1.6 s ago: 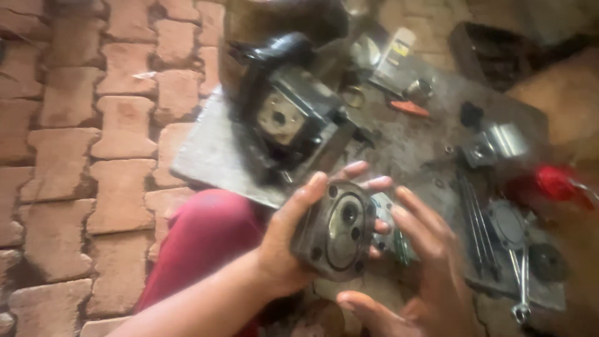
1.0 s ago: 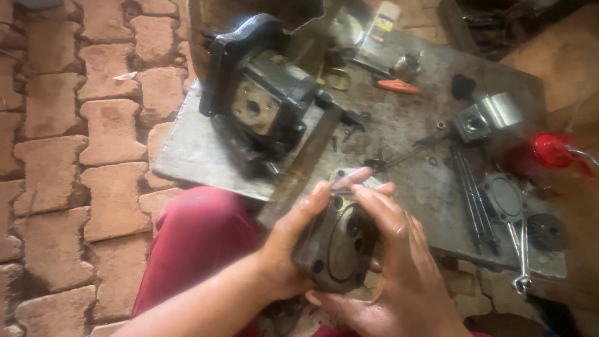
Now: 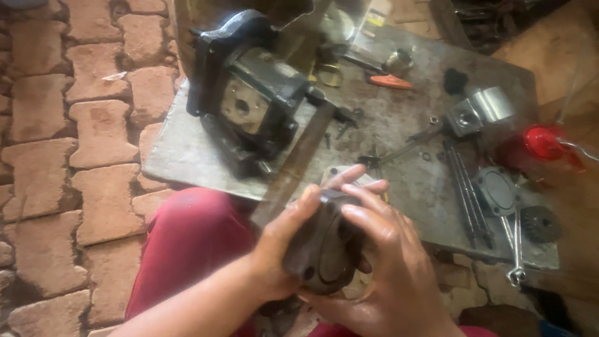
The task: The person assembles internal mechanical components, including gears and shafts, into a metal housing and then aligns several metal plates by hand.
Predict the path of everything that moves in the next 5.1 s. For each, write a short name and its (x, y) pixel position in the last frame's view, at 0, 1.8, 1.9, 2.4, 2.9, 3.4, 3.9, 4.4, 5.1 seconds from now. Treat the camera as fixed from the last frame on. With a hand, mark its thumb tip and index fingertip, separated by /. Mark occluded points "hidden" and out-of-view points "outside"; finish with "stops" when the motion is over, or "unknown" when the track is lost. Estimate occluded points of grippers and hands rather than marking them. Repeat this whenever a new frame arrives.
metal pump plate with oval seal and splined shaft: (307, 239) hidden hidden (336, 239) (336, 244) (338, 244) (338, 232) (338, 226) (324, 210)
metal pump plate with oval face and two bores: (331, 243) hidden hidden (356, 244) (356, 247) (359, 249) (450, 237) (452, 222) (461, 209)
left hand: (307, 186)/(362, 169) (310, 142)/(358, 133) (315, 158)/(361, 149) (336, 194)/(376, 208) (330, 198)/(372, 189) (334, 199)/(372, 182) (311, 175)/(372, 175) (304, 173)/(363, 168) (284, 159)/(354, 169)
right hand: (306, 295)/(353, 209) (353, 157)/(368, 112) (346, 200)/(359, 156) (317, 297)/(371, 221) (319, 297)/(373, 230) (325, 294)/(379, 234) (428, 281)/(469, 196) (458, 255)/(460, 184) (531, 194)/(452, 165)

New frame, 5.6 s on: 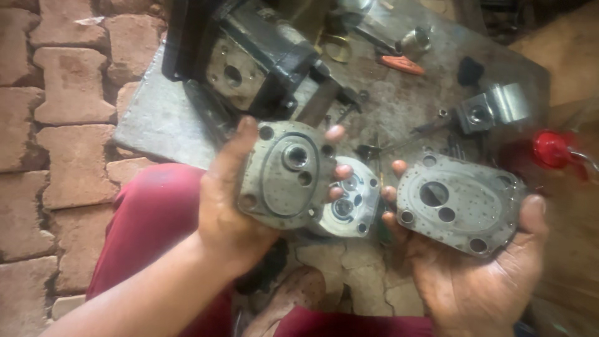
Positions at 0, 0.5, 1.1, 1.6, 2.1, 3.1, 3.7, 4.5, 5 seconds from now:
metal pump plate with oval seal and splined shaft: (285, 174) (281, 173) (282, 170) (280, 167) (271, 163) (277, 177) (298, 243) (264, 287) (303, 269)
metal pump plate with oval face and two bores: (459, 204) (461, 202) (461, 198) (462, 193) (441, 173) (439, 177) (457, 264) (461, 286) (499, 254)
left hand: (237, 114)/(320, 132) (232, 111)/(314, 127) (234, 110)/(316, 124) (229, 107)/(309, 123) (223, 106)/(297, 119) (225, 118)/(308, 121) (259, 186)/(332, 202) (221, 216)/(308, 233) (258, 205)/(350, 216)
right hand: (546, 203)/(447, 160) (556, 201)/(450, 154) (552, 197)/(455, 154) (548, 182)/(476, 147) (524, 169)/(454, 126) (527, 179)/(453, 124) outside/(479, 182) outside/(422, 200) (528, 249)/(439, 184)

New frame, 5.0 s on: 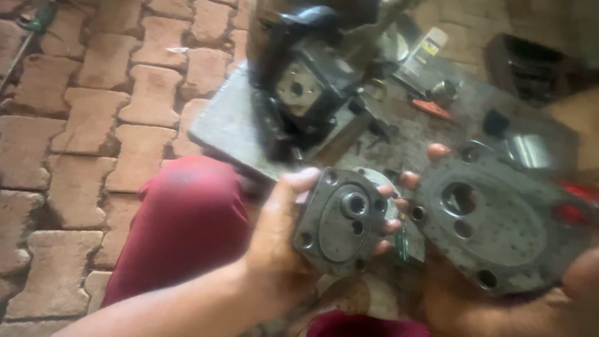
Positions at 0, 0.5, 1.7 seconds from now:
metal pump plate with oval seal and splined shaft: (340, 221) (351, 227) (319, 214)
metal pump plate with oval face and two bores: (496, 223) (505, 223) (337, 216)
left hand: (311, 167)/(379, 184) (323, 170)/(388, 188) (311, 166)/(351, 186)
right hand: (513, 200)/(450, 178) outside/(450, 161) (293, 258)/(356, 188)

